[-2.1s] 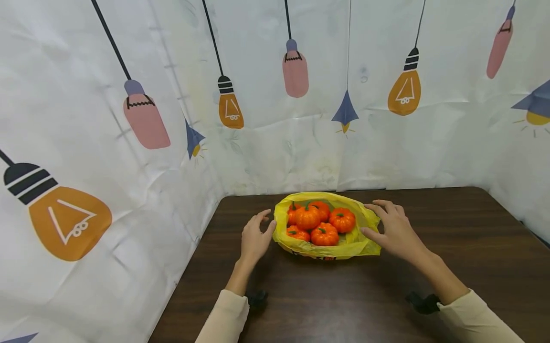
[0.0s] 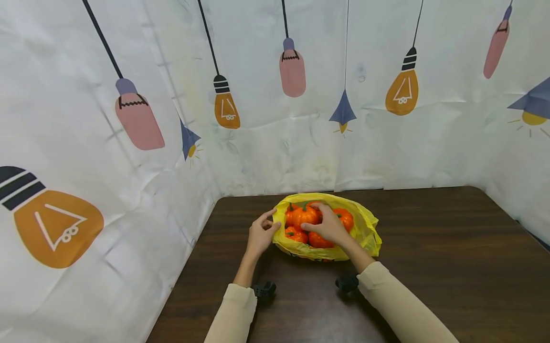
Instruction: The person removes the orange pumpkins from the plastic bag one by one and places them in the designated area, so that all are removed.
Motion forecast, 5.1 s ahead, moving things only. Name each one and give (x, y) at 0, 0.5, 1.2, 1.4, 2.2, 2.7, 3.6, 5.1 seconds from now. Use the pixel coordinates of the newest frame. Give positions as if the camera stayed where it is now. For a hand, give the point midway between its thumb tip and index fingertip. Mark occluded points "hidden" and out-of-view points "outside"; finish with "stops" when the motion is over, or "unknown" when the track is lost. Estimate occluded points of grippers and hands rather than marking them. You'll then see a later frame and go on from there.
small orange pumpkin: (305, 217) (305, 217) (316, 214) (319, 212) (331, 205) (347, 197) (374, 192) (384, 207)
right hand: (297, 216) (297, 216) (310, 214) (315, 212) (326, 204) (343, 195) (373, 191) (380, 204)

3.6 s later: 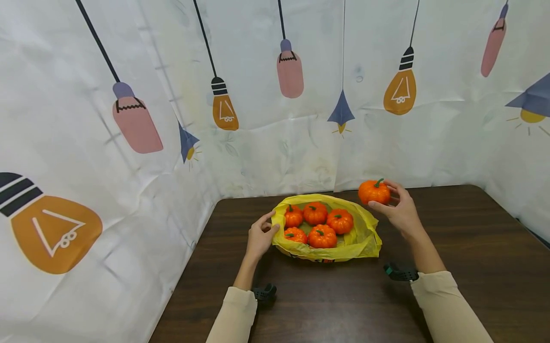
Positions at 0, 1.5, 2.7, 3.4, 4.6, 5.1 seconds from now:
small orange pumpkin: (374, 192) (384, 207) stops
right hand: (373, 191) (379, 204) (380, 205) (380, 205) (364, 185) (334, 208)

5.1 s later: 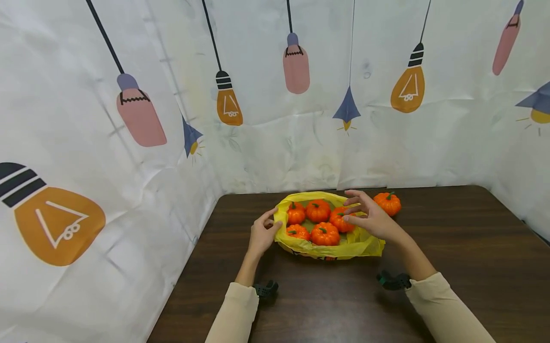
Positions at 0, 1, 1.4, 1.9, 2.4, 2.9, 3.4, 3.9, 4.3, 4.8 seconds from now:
small orange pumpkin: (325, 234) (325, 234) (324, 234) (324, 235) (324, 234) (324, 232) (324, 222) (327, 217) (330, 215) (340, 208)
right hand: (337, 206) (324, 232) (324, 232) (322, 234) (322, 236) (321, 232) (323, 223) (326, 217) (330, 214) (339, 208)

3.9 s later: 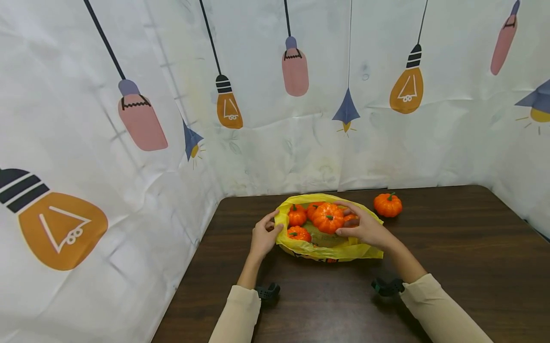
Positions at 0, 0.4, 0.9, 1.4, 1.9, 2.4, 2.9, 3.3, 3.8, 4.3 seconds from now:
small orange pumpkin: (328, 218) (331, 217) (341, 210) (357, 200) (377, 193) (397, 188) (409, 188) (415, 191) (420, 196) (422, 204)
right hand: (327, 218) (331, 216) (340, 209) (357, 199) (380, 191) (400, 187) (412, 188) (418, 190) (422, 196) (423, 205)

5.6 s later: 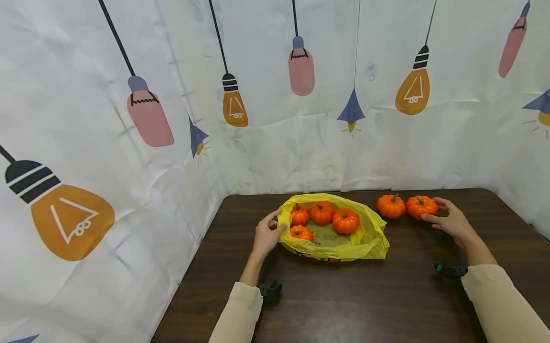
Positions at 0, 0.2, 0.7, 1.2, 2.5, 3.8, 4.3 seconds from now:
right hand: (425, 207) (425, 207) (424, 206) (425, 207) (366, 207) (335, 218) (335, 219)

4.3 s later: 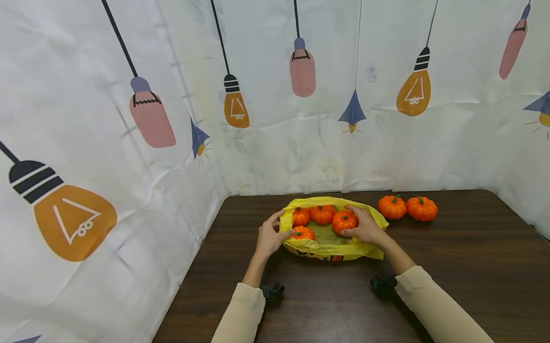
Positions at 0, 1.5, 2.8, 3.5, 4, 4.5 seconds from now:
small orange pumpkin: (345, 223) (344, 227) (360, 224) (385, 217) (407, 213) (413, 216)
right hand: (336, 220) (336, 226) (355, 222) (381, 216) (404, 212) (410, 214)

